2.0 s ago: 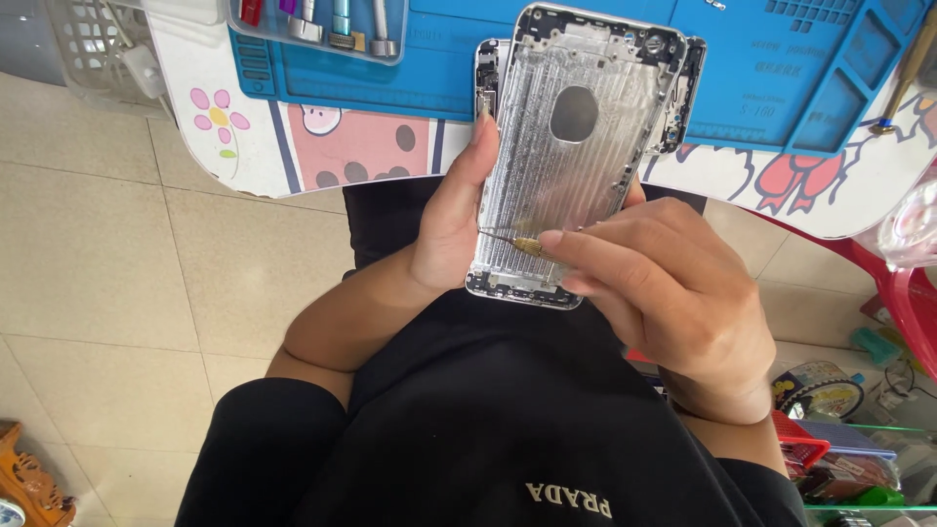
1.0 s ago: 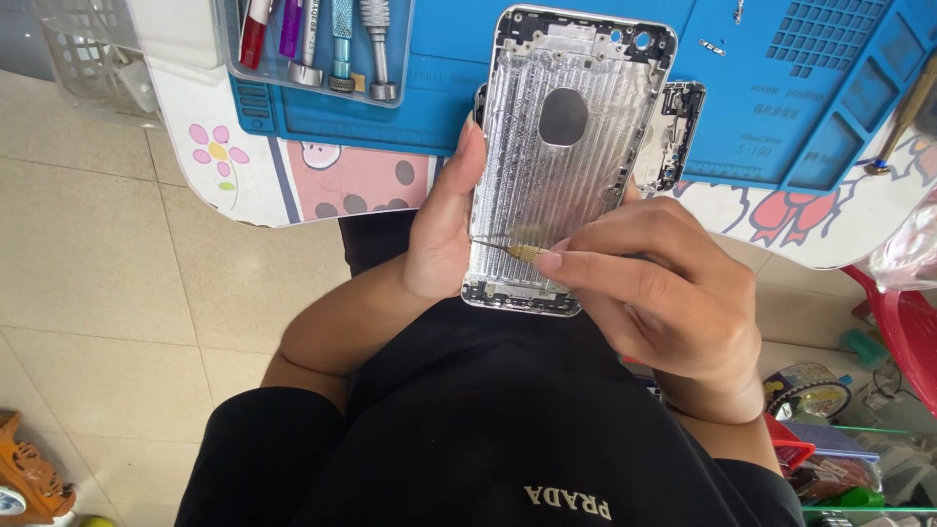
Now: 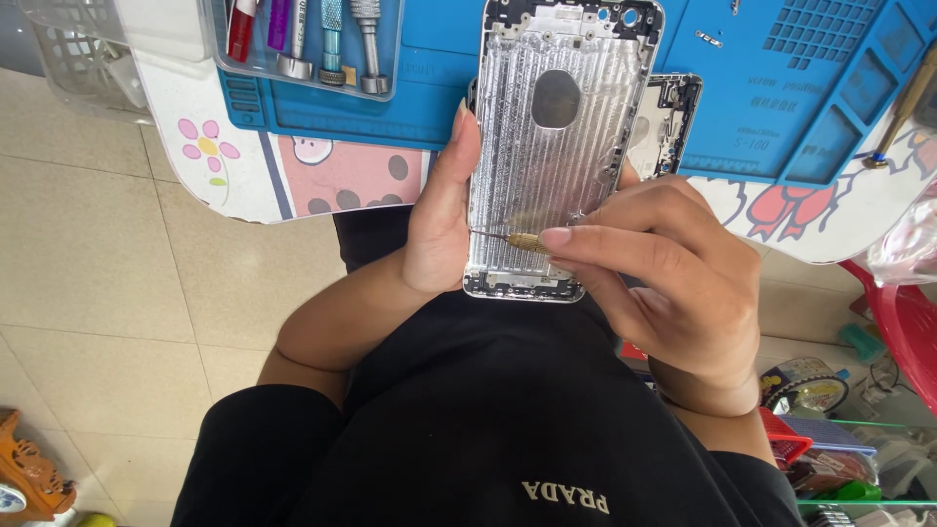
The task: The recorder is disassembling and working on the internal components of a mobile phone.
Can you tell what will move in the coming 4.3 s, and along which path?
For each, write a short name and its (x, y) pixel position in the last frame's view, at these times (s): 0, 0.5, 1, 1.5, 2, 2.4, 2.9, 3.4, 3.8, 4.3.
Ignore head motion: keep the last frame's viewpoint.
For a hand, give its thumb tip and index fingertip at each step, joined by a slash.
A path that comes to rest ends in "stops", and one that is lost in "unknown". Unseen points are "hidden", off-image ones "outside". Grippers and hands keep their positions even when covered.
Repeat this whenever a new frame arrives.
ribbed silver phone housing: (555, 146) (553, 142) (411, 75) (412, 77) (418, 78) (419, 83) (425, 91) stops
gold precision screwdriver: (533, 243) (600, 247) (693, 102) (642, 68) (610, 34) (657, 100) (439, 200) (441, 200) (442, 202) (449, 194)
left hand: (460, 116)/(542, 117) (454, 98)/(588, 103) (293, 64)/(447, 45) (302, 60)/(469, 50) (310, 61)/(476, 54) (312, 63)/(472, 48) (314, 64)/(473, 49) (318, 69)/(473, 48) stops
right hand: (547, 259)/(555, 230) (575, 250)/(627, 211) (671, 85)/(691, 78) (633, 73)/(624, 21) (621, 67)/outside (633, 105)/(665, 82) (464, 226)/(450, 192) (459, 227)/(453, 192) (461, 230)/(454, 192) (466, 219)/(463, 187)

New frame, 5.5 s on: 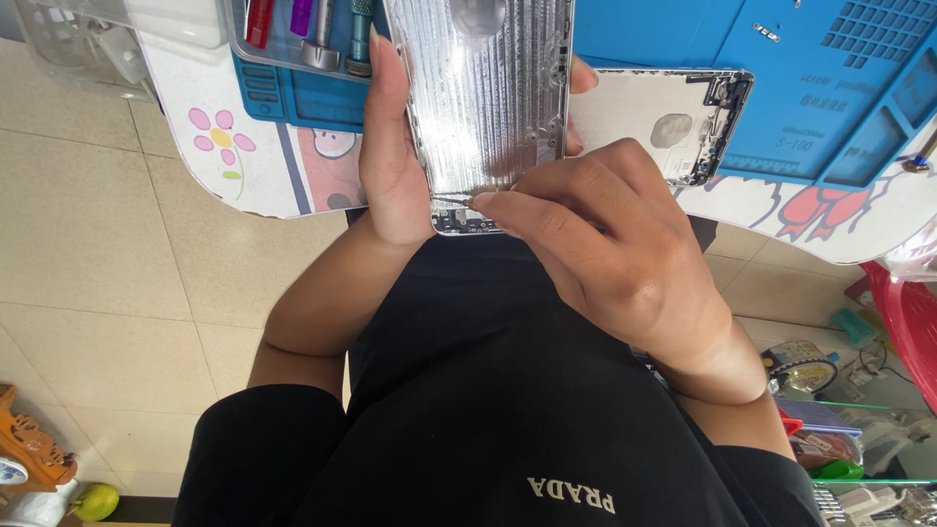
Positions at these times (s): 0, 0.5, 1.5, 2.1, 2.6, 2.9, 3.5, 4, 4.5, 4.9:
gold precision screwdriver: (468, 202) (468, 199) (502, 202) (486, 201) (470, 199) (473, 200) (490, 204) (499, 207) (474, 199) (464, 199)
right hand: (512, 224)/(484, 194) (515, 215)/(488, 186) (501, 226)/(489, 157) (497, 224)/(486, 175) (505, 208)/(488, 176) (519, 211)/(495, 193) (519, 216)/(510, 196) (513, 217)/(511, 187) (511, 209)/(496, 187) (505, 219)/(486, 185)

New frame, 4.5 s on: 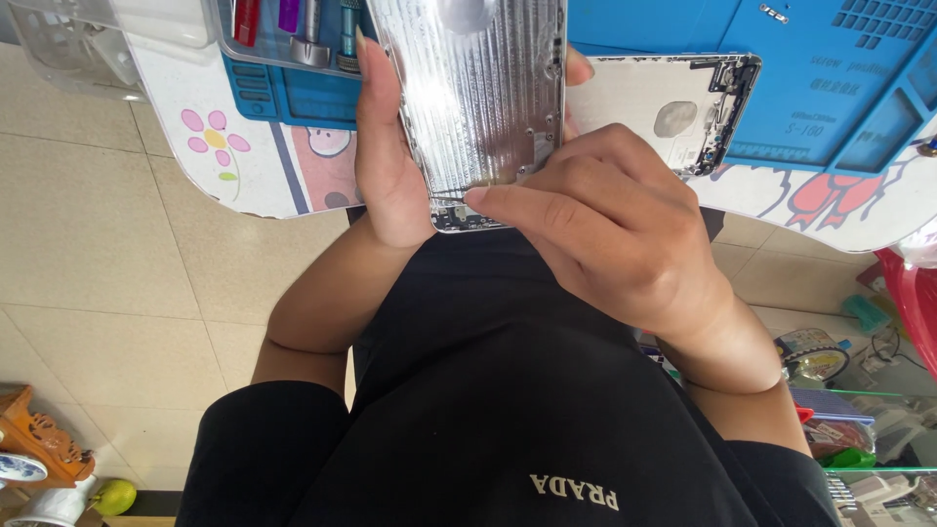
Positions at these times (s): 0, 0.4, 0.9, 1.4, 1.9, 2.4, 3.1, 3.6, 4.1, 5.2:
ribbed silver phone housing: (468, 79) (467, 80) (472, 78) (467, 80) (463, 78) (473, 80) (481, 88) (480, 85) (481, 77) (478, 49)
gold precision screwdriver: (461, 199) (451, 199) (483, 201) (439, 197) (441, 194) (488, 192) (480, 203) (508, 195) (535, 207) hidden
left hand: (349, 56)/(532, 42) (347, 57)/(529, 50) (345, 55)/(525, 58) (335, 44)/(523, 56) (338, 52)/(521, 63) (345, 52)/(525, 46) (354, 64)/(532, 69) (352, 59)/(533, 58) (354, 51)/(529, 50) (363, 27)/(536, 12)
right hand: (501, 208)/(482, 187) (495, 218)/(470, 186) (490, 226)/(477, 160) (503, 218)/(461, 194) (496, 206)/(466, 179) (513, 207)/(509, 172) (501, 219)/(503, 200) (525, 204)/(532, 189) (549, 210)/(564, 188) (722, 51)/outside

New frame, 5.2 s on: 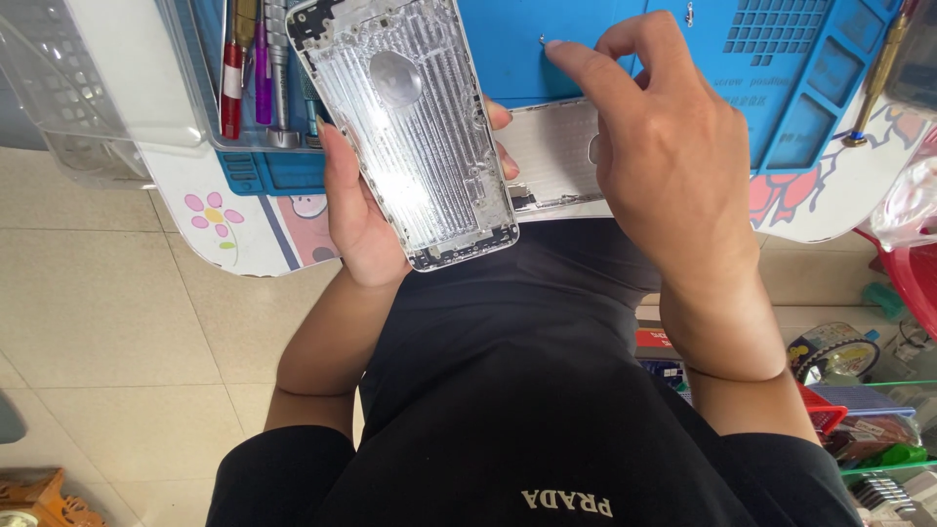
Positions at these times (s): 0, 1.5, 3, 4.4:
ribbed silver phone housing: (410, 129) (406, 131) (415, 129) (384, 130)
gold precision screwdriver: hidden (528, 177) (423, 243) (419, 234)
left hand: (314, 128)/(454, 94) (311, 138)/(440, 89) (316, 137)/(465, 100) (285, 151)/(422, 93)
right hand: (608, 102)/(563, 46) (485, 172)/(473, 154) (428, 249)/(427, 224) (407, 247)/(413, 216)

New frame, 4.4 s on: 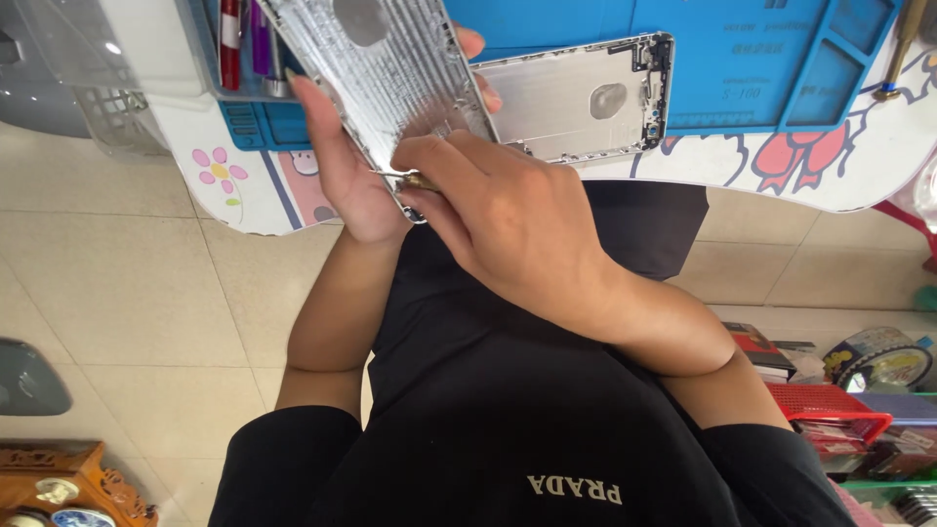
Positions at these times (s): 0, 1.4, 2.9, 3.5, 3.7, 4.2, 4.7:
ribbed silver phone housing: (387, 76) (413, 88) (389, 41) outside outside outside outside
gold precision screwdriver: (419, 180) (427, 186) (592, 177) (636, 185) (649, 177) (648, 233) (637, 247)
tiny metal bracket: hidden (387, 187) (546, 211) (583, 236) (596, 245) (630, 268) (608, 276)
left hand: (288, 94)/(425, 39) (320, 95)/(460, 49) (334, 37)/(392, 11) outside outside (634, 287)/(661, 271) (616, 285)/(616, 279)
right hand: (407, 195)/(412, 160) (404, 199)/(402, 172) (556, 199)/(561, 193) (603, 205)/(605, 211) (612, 203)/(613, 207) (630, 250)/(610, 252) (606, 266)/(596, 265)

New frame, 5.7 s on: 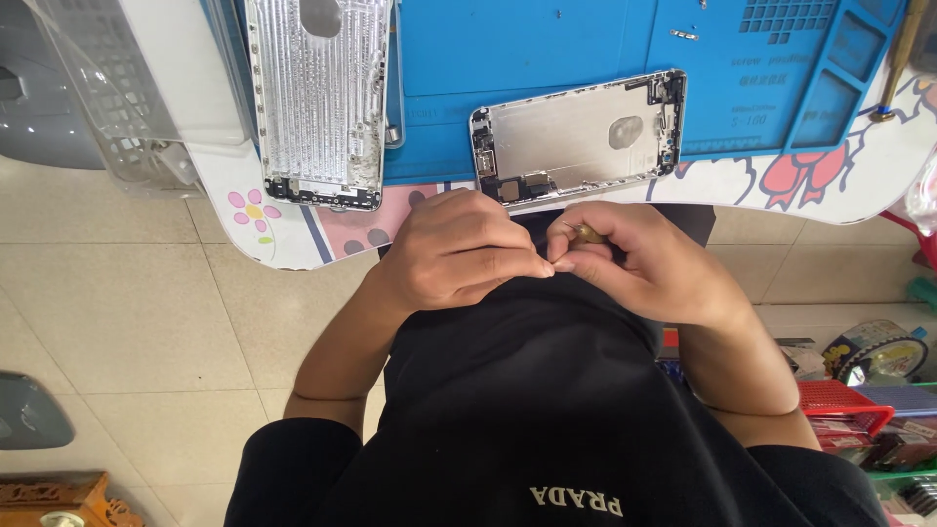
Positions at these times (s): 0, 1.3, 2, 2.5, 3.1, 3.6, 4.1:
gold precision screwdriver: (586, 234) (556, 122) (716, 127) (726, 125) (710, 127) (703, 124) (699, 123)
smooth silver phone housing with black components: (578, 138) (578, 138) (593, 150) (594, 151) (589, 151) stops
tiny metal bracket: (553, 266) (513, 108) hidden hidden hidden hidden hidden
left hand: (541, 271)/(543, 267) (499, 141)/(500, 101) (505, 122)/(520, 114) (520, 118)/(521, 115) (520, 121)/(528, 108) stops
right hand: (562, 263)/(557, 256) (547, 118)/(538, 111) (654, 111)/(668, 112) (672, 110)/(684, 105) (658, 111)/(670, 111) (652, 111)/(665, 108) (649, 109)/(661, 113)

